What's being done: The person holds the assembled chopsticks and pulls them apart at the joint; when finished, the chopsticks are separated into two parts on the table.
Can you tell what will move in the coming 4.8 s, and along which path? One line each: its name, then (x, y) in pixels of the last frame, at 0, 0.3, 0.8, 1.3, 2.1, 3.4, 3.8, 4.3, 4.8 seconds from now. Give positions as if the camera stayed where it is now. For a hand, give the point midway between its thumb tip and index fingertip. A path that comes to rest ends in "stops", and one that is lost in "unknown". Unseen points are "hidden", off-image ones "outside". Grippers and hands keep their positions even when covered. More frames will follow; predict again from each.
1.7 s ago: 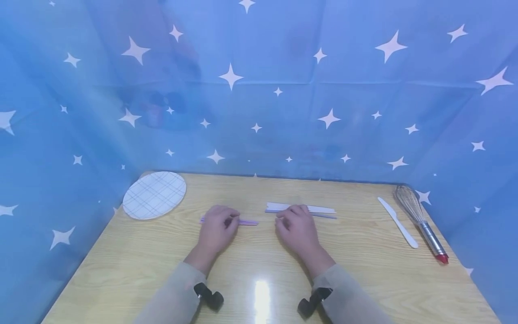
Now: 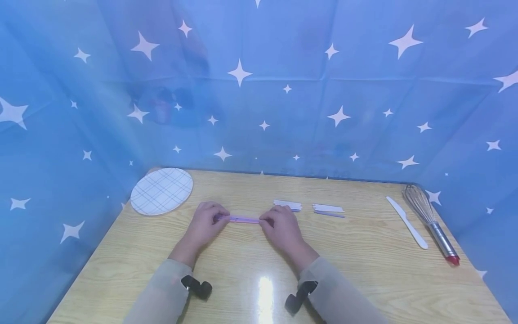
pink chopstick half: (229, 220) (229, 220) (229, 220) (229, 220) (230, 218) (236, 217) (244, 218) (254, 220) (268, 220)
pink chopstick half: (253, 221) (253, 221) (253, 221) (253, 222) (256, 220) (264, 218) (273, 220) (284, 222) (298, 221)
left hand: (236, 218) (236, 218) (236, 218) (236, 218) (237, 219) (239, 217) (246, 218) (255, 221) (269, 220)
right hand: (265, 221) (265, 222) (266, 222) (266, 223) (266, 221) (276, 220) (285, 222) (297, 224) (312, 224)

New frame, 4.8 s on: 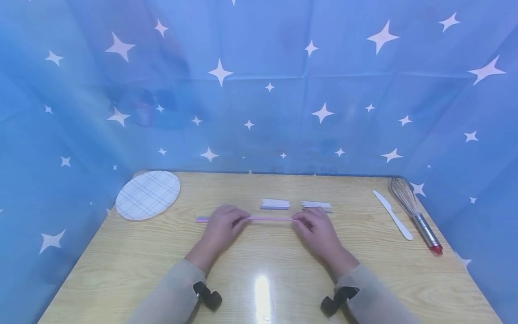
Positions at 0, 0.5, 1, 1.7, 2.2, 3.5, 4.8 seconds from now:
pink chopstick half: (256, 219) (268, 215) (278, 211) stops
pink chopstick half: (286, 219) (300, 216) (314, 211) (313, 211) (315, 210) (321, 210) (321, 208)
left hand: (257, 219) (270, 216) (279, 211) (278, 212) (277, 210) (274, 209) (272, 207)
right hand: (299, 221) (314, 218) (324, 215) (323, 216) (326, 214) (334, 214) (337, 212)

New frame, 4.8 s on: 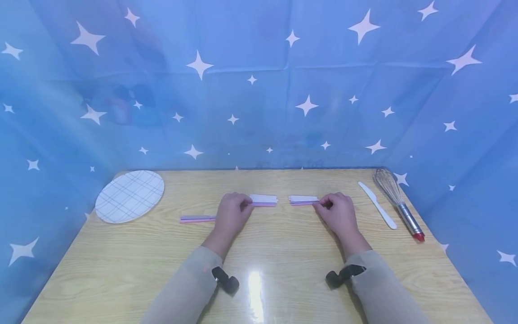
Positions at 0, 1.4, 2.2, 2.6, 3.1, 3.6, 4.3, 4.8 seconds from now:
left hand: (259, 204) (262, 207) (240, 217) (220, 215) (201, 217) stops
right hand: (324, 205) (322, 203) (289, 206) (262, 210) (231, 217) (226, 217) (228, 221) (229, 220)

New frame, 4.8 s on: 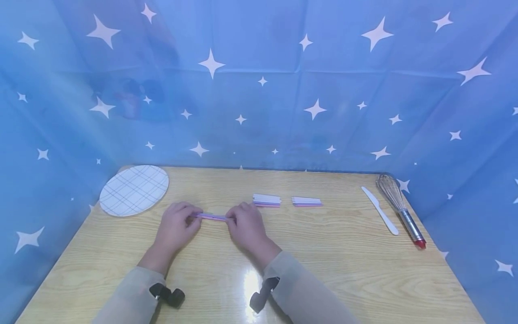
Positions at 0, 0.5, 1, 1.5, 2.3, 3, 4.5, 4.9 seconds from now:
purple chopstick half: (202, 214) (201, 213) (201, 213) (201, 213) (209, 216) (230, 218) (268, 213) (274, 211)
purple chopstick half: (224, 218) (224, 216) (226, 214) (227, 216) (235, 218) (255, 217) (292, 214) (298, 212)
left hand: (207, 215) (208, 213) (207, 212) (208, 213) (216, 215) (235, 218) (270, 212) (278, 211)
right hand: (233, 219) (234, 217) (232, 214) (232, 217) (242, 219) (262, 217) (301, 214) (308, 212)

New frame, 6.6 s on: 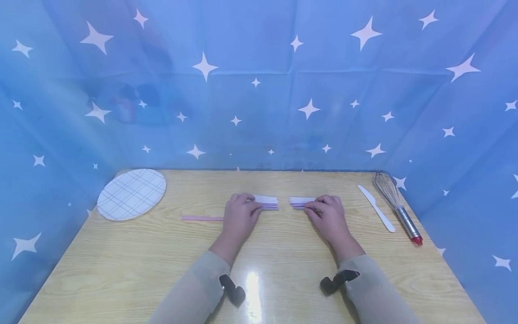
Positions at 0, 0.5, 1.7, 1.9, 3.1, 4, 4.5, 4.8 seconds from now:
pink chopstick half: (196, 218) (196, 218) (196, 218) (196, 218) (209, 218) (205, 216) (207, 216) (211, 217)
left hand: (269, 207) (268, 207) (266, 208) (265, 208) (214, 216) (208, 216) (211, 217) (214, 218)
right hand: (312, 208) (311, 207) (293, 208) (278, 213) (237, 219) (241, 216) stops

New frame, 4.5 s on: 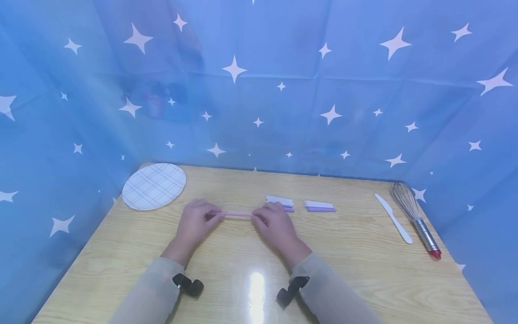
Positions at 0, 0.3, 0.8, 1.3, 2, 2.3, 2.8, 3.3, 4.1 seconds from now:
pink chopstick half: (225, 213) (228, 214) (232, 217) (238, 219) (255, 219) (268, 217) (284, 216) (284, 214) (281, 212)
pink chopstick half: (248, 214) (252, 215) (258, 218) (264, 221) (283, 221) (297, 220) (310, 219) (312, 217) (318, 214)
left hand: (229, 215) (232, 216) (236, 216) (241, 219) (261, 220) (274, 219) (289, 215) (290, 214) (286, 211)
right hand: (258, 217) (260, 217) (267, 219) (273, 223) (292, 223) (305, 223) (320, 220) (321, 219) (329, 216)

